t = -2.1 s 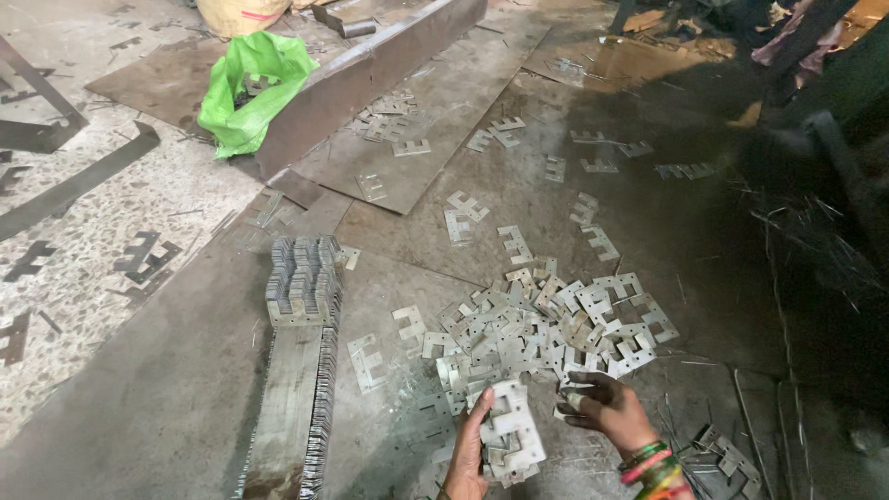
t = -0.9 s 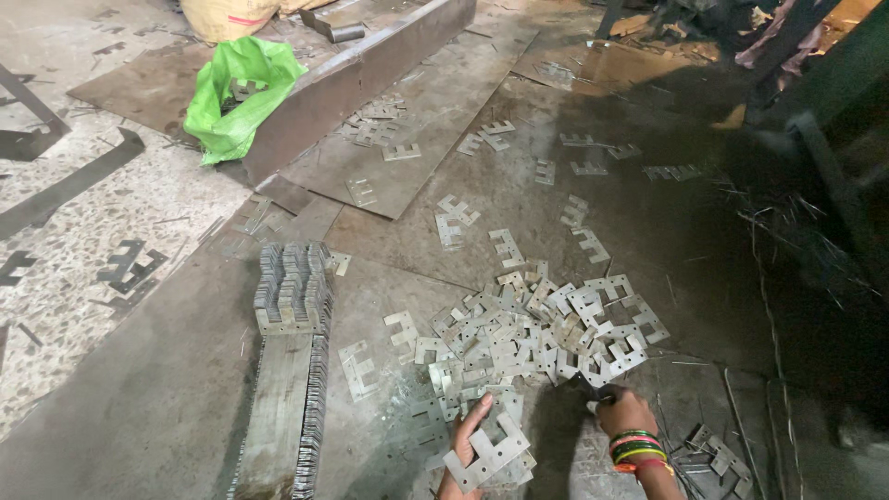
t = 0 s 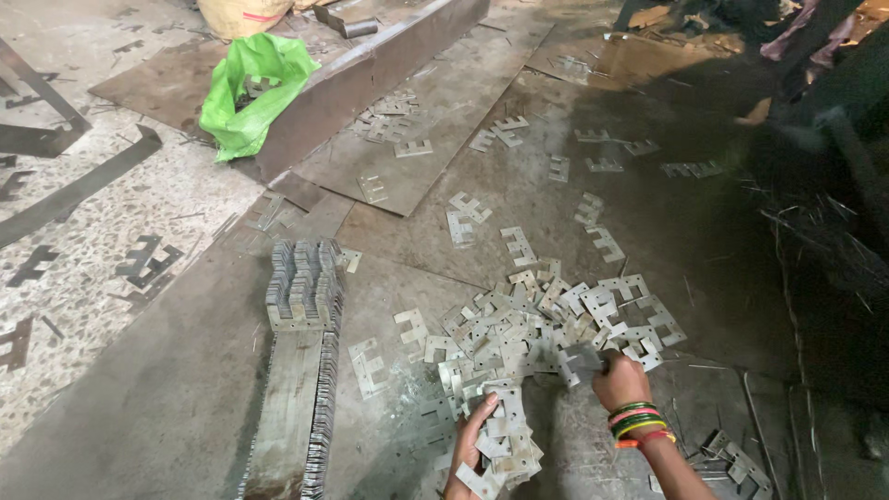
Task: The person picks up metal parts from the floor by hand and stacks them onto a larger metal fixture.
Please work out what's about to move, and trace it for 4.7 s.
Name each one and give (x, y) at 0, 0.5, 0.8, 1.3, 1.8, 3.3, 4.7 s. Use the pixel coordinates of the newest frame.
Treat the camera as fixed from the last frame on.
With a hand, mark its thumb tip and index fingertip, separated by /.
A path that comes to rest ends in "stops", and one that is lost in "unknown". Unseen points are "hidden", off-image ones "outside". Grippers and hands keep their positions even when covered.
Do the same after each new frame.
stack of E-shaped metal plates: (506, 442) (496, 433) (494, 430) (495, 431) (494, 427) (495, 428) (501, 430)
left hand: (490, 399)/(499, 393) (482, 400)/(488, 388) (468, 392)/(488, 389) (483, 396)/(482, 381) (480, 396)/(492, 386) (467, 393)/(498, 393) (470, 395)/(492, 387)
right hand: (603, 373)/(600, 357) (515, 370)/(526, 350) (555, 406)/(561, 389) (577, 399)/(572, 383) (559, 401)/(560, 387) (553, 388)/(555, 360) (575, 407)/(592, 378)

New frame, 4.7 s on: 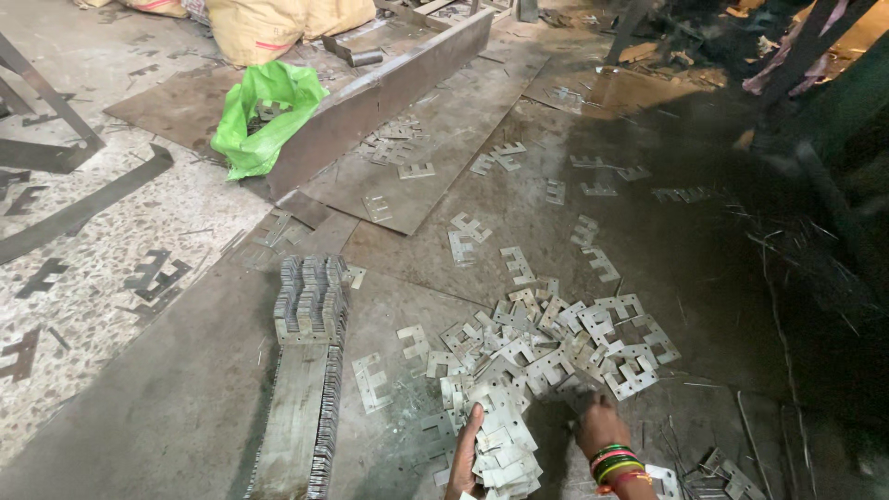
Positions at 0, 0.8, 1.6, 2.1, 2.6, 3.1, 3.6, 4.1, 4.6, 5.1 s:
stack of E-shaped metal plates: (506, 442) (499, 428) (493, 426) (493, 433) (489, 421) (501, 434) (499, 430) (500, 447) (499, 434) (504, 438)
E-shaped metal plate: hidden hidden hidden hidden hidden hidden hidden hidden (576, 458) (547, 412)
left hand: (476, 406)/(497, 400) (492, 445)/(475, 404) (462, 409)/(486, 399) (463, 401)/(489, 397) (459, 402)/(482, 396) (470, 404)/(496, 401) (469, 407)/(496, 402) (470, 405)/(496, 397) (473, 403)/(495, 403) (479, 406)/(500, 408)
right hand: (577, 422)/(595, 394) (565, 379)/(555, 360) (535, 373)/(513, 350) (576, 405)/(573, 386) (528, 369)/(511, 350) (572, 403)/(573, 383) (588, 446)/(601, 430) (584, 424)/(582, 396) (556, 488)/(543, 461) (577, 406)/(572, 383)

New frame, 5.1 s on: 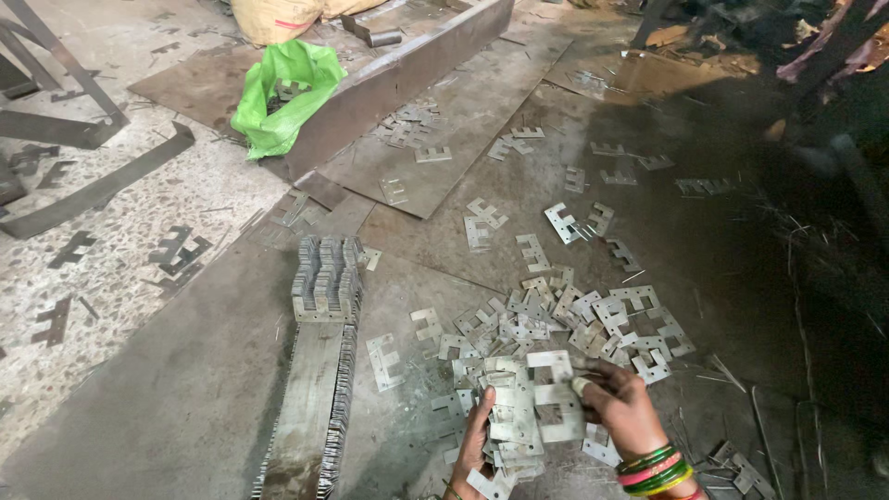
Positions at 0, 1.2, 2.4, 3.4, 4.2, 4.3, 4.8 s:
stack of E-shaped metal plates: (513, 419) (491, 431) (280, 420) (249, 420) (252, 417) (252, 418) (267, 429)
left hand: (488, 388)/(508, 390) (472, 391)/(495, 390) (328, 387)/(322, 374) (206, 375)/(253, 347) (211, 382)/(270, 355) (199, 380)/(265, 352) (211, 385)/(273, 355)
right hand: (585, 390)/(581, 368) (532, 410)/(532, 380) (336, 437)/(345, 346) (318, 455)/(318, 365) (313, 452)/(337, 360) (319, 447)/(344, 360) (326, 454)/(367, 370)

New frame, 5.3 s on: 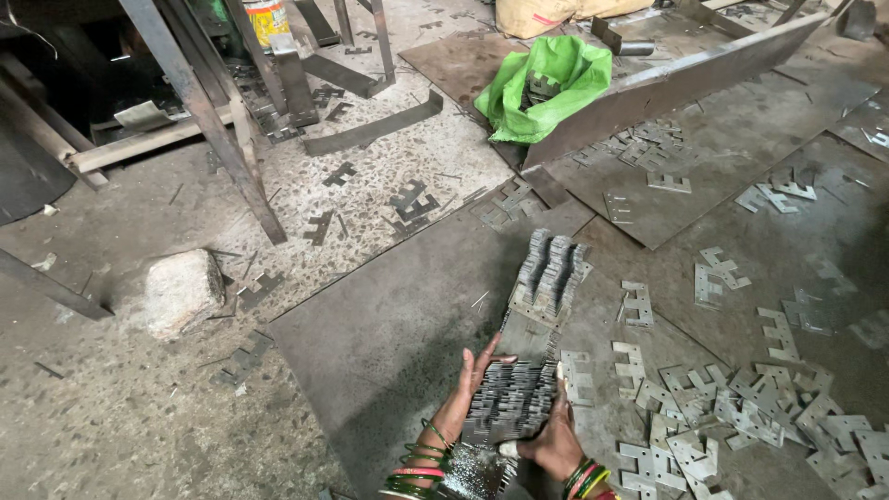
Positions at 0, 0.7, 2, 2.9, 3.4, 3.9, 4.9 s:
stack of E-shaped metal plates: (511, 401) (513, 398) (533, 333) (529, 332) (516, 335) stops
left hand: (467, 349)/(501, 336) (468, 349)/(495, 331) (517, 298)/(500, 268) (501, 290)/(503, 273) (598, 344)/(583, 314) (624, 422)/(607, 384) (605, 458)/(613, 444)
right hand: (516, 445)/(564, 373) (513, 450)/(574, 380) (519, 369)/(582, 327) (520, 377)/(582, 330) (661, 410)/(686, 380) outside outside

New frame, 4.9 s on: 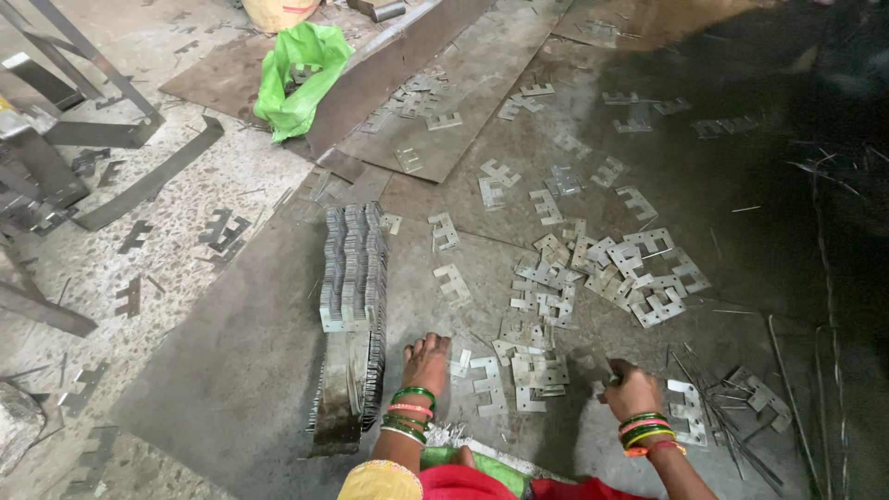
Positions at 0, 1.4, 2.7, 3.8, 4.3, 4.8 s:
small stack of E-shaped metal plates: hidden (482, 337) (471, 326) (472, 329) (473, 331) (466, 327)
left hand: (439, 355)/(444, 341) (484, 318)/(484, 310) (467, 304)/(471, 293) (445, 289)/(478, 293) (448, 288)/(483, 296) (441, 288)/(463, 296)
right hand: (613, 380)/(610, 362) (541, 334)/(541, 314) (539, 328)/(544, 312) (540, 340)/(524, 323) (543, 343)/(550, 337) (519, 338)/(519, 312)

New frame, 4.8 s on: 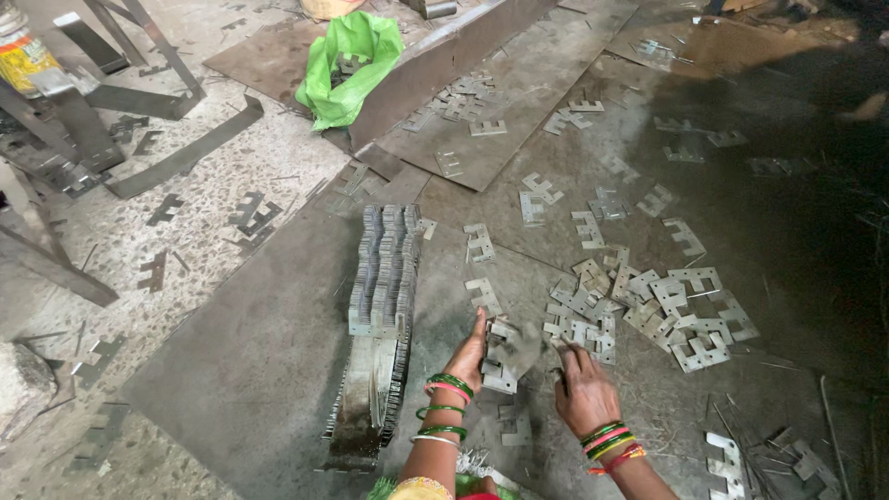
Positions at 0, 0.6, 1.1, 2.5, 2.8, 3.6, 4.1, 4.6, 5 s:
small stack of E-shaped metal plates: (500, 356) (496, 343) (509, 339) (513, 338) (517, 341) (511, 341) (505, 337) (508, 347) (501, 338)
left hand: (479, 312)/(498, 322) (498, 322)/(494, 304) (483, 295)/(512, 298) (503, 297)/(520, 308) (495, 297)/(522, 312) (472, 294)/(517, 311) (492, 297)/(505, 304) (482, 293)/(513, 311) (469, 293)/(512, 316)
right hand: (561, 378)/(564, 350) (547, 399)/(557, 386) (608, 288)/(639, 275) (592, 325)/(604, 317) (562, 286)/(565, 278) (561, 315)/(541, 299) (592, 337)/(581, 309) (568, 318)/(570, 293) (568, 317)/(582, 309)

